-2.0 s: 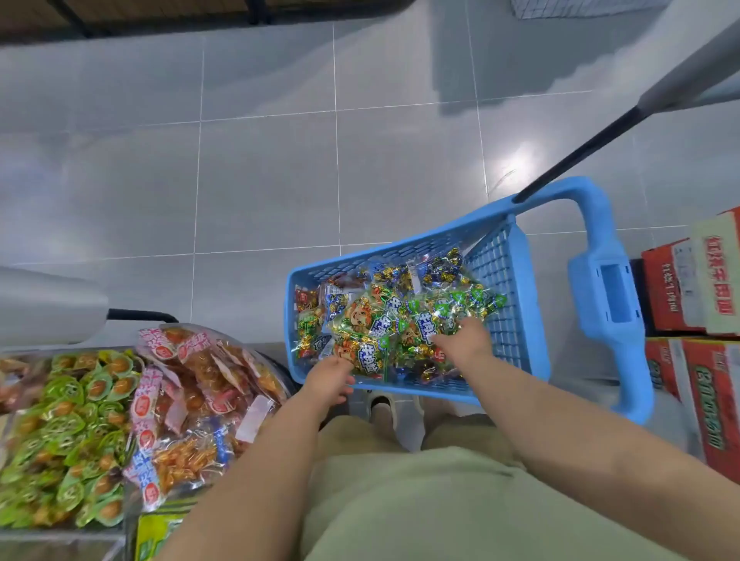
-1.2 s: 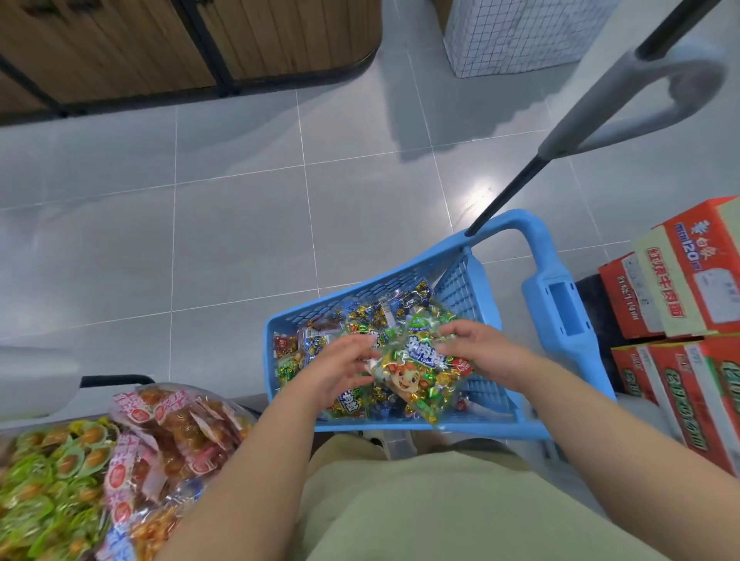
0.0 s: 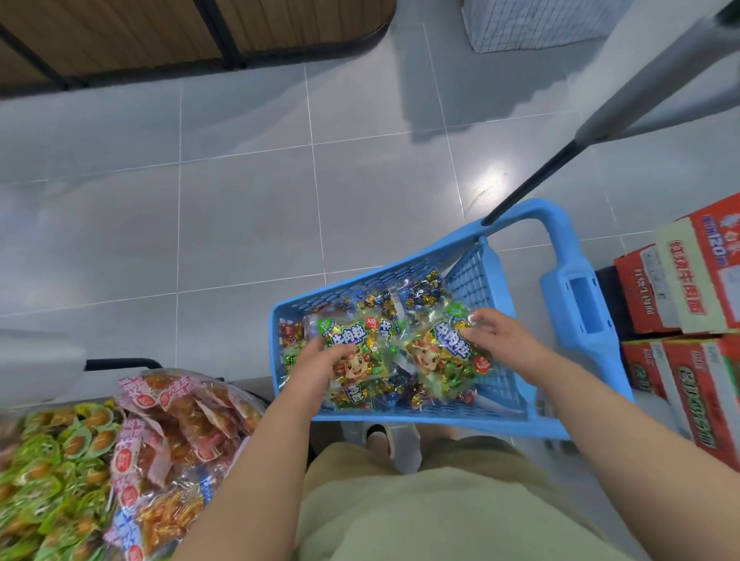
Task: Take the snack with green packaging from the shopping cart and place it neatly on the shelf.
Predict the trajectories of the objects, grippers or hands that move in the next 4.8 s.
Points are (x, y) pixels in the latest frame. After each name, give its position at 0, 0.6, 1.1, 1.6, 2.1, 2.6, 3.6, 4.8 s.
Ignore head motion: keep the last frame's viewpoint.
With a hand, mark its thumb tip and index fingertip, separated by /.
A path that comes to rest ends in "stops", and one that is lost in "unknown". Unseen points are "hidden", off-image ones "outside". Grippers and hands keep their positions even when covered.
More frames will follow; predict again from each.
green beef snack packet: (353, 352) hidden hidden hidden hidden hidden hidden outside
green beef snack packet: (445, 350) (376, 351) (354, 352) (296, 386) outside outside hidden outside
green beef snack packet: hidden (442, 339) (439, 330) (405, 319) outside outside outside hidden
left hand: (353, 341)/(322, 329) (378, 351)/(332, 330) (367, 344)/(316, 345) (306, 374)/(254, 377) outside outside unknown
right hand: (457, 331)/(463, 329) (446, 303)/(443, 296) (439, 325)/(467, 285) (412, 301)/(408, 280) outside outside outside outside

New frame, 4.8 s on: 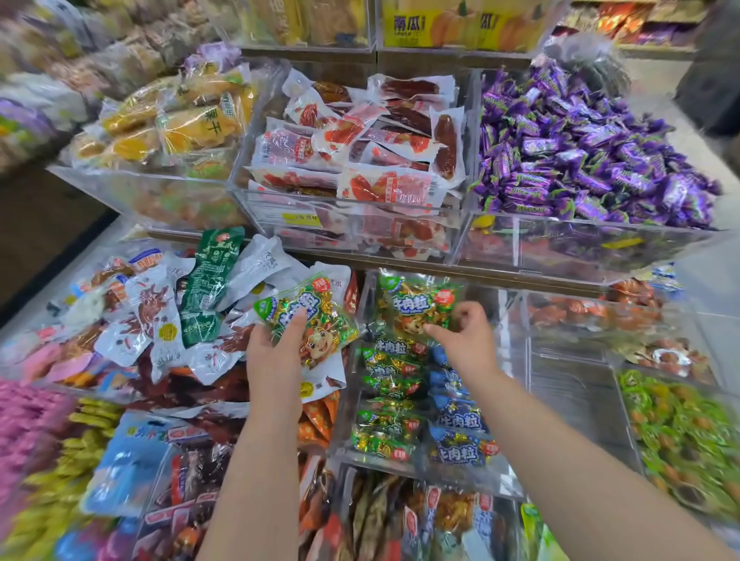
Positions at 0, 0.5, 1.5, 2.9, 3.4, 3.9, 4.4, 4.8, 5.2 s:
green beef snack packet: (310, 322) (318, 324) (390, 343) (398, 310) (406, 323) (415, 344) hidden hidden hidden
green beef snack packet: (419, 308) (408, 301) (406, 296) (406, 296) (406, 296) (406, 296) hidden hidden hidden
left hand: (299, 308)/(266, 312) (309, 310)/(271, 315) (377, 328)/(377, 326) (361, 357)/(331, 298) (365, 348)/(332, 291) (499, 456)/(492, 444) outside outside outside
right hand: (422, 323)/(450, 309) (401, 322)/(440, 303) (427, 324)/(425, 324) (375, 313)/(426, 295) (399, 330)/(461, 296) (580, 470)/(581, 467) outside outside outside

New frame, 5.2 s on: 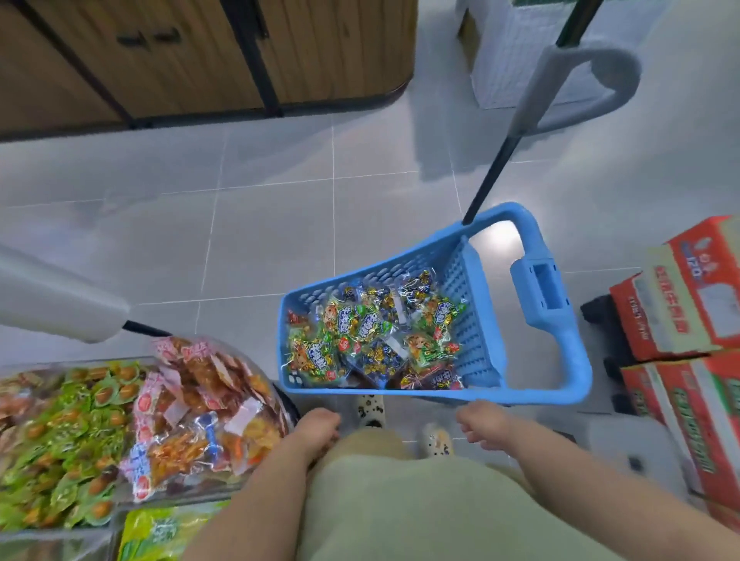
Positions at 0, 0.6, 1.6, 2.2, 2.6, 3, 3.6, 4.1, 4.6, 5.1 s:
green beef snack packet: (312, 356) (325, 353) (323, 355) (359, 327) (372, 310) hidden hidden hidden hidden hidden
green beef snack packet: (430, 347) (430, 347) (423, 354) (438, 348) (412, 326) (376, 313) (331, 309) (332, 308) (329, 302) (273, 419)
green beef snack packet: (438, 312) (438, 312) (438, 312) (438, 312) (438, 312) (438, 312) (414, 295) (413, 316) (372, 280) (312, 371)
left hand: (338, 425)/(339, 440) (319, 364)/(320, 341) (326, 365)/(319, 347) (365, 316)/(335, 299) (386, 294)/(366, 290) (378, 298)/(353, 288) (336, 286)/(311, 299) (333, 295)/(319, 303) (330, 287)/(316, 294) (277, 411)/(213, 421)
right hand: (465, 419)/(463, 422) (424, 375)/(420, 376) (426, 350)/(460, 357) (452, 353)/(461, 335) (432, 327)/(428, 301) (386, 281)/(406, 269) (406, 314)/(437, 281) (404, 327)/(425, 307) (397, 302)/(369, 265) (324, 397)/(303, 328)

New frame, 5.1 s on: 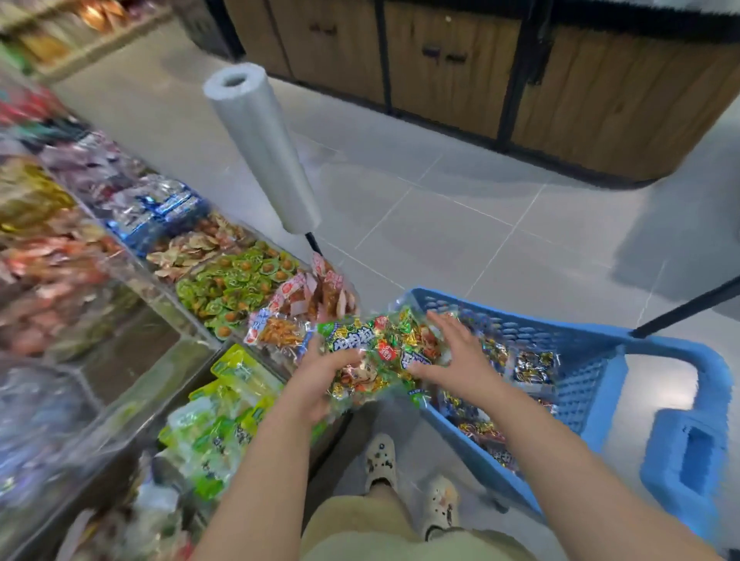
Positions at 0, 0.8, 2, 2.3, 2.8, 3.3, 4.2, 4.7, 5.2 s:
green beef snack packet: (356, 356) (17, 539) outside outside outside outside outside outside outside
green beef snack packet: (410, 341) outside outside outside outside outside outside outside hidden
left hand: (367, 349)/(321, 327) outside outside outside outside outside outside outside outside
right hand: (403, 368)/(422, 309) (130, 463)/(135, 418) outside outside outside outside outside outside outside

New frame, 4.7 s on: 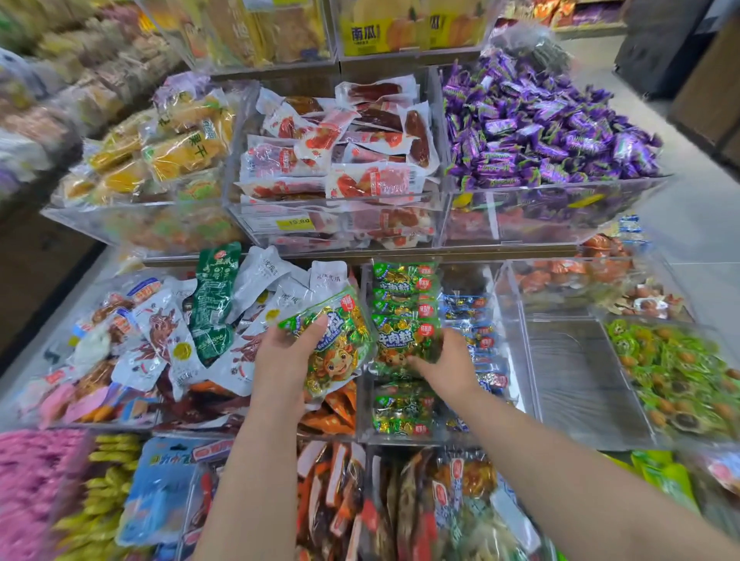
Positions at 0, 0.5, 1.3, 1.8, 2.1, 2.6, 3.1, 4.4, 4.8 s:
green beef snack packet: (331, 342) (344, 342) (398, 364) (408, 352) (416, 357) (414, 351) (414, 351) hidden hidden
left hand: (324, 315)/(307, 312) (346, 323)/(331, 317) (399, 345)/(386, 337) (405, 366)/(391, 281) (408, 369)/(401, 301) (406, 373)/(409, 283) (407, 374)/(409, 282) outside outside
right hand: (404, 356)/(425, 337) (405, 346)/(433, 315) (405, 368)/(420, 319) (404, 366)/(429, 333) (408, 385)/(447, 314) (424, 318)/(452, 288) (435, 274)/(434, 281) outside outside

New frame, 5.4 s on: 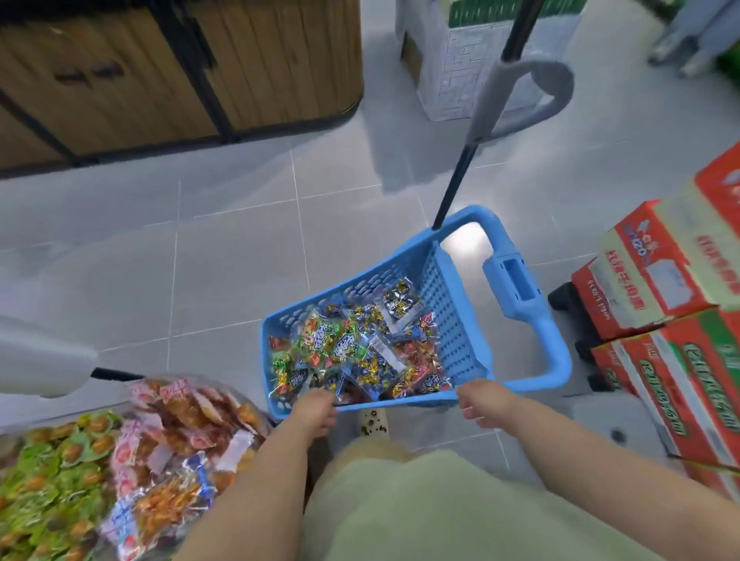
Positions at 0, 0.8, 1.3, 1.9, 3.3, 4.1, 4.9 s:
green beef snack packet: (316, 338) (317, 336) (302, 327) (266, 356) (188, 354) outside outside
green beef snack packet: (345, 345) (345, 345) (344, 338) (340, 316) (267, 312) outside outside
left hand: (330, 401)/(335, 404) (318, 331)/(306, 355) (315, 324)/(311, 341) (269, 353)/(260, 359) (178, 334)/(155, 371) outside outside
right hand: (460, 392)/(458, 396) (387, 332)/(385, 335) (355, 335)/(365, 346) (348, 321)/(359, 316) (277, 305)/(286, 302) (248, 553)/(246, 525) outside

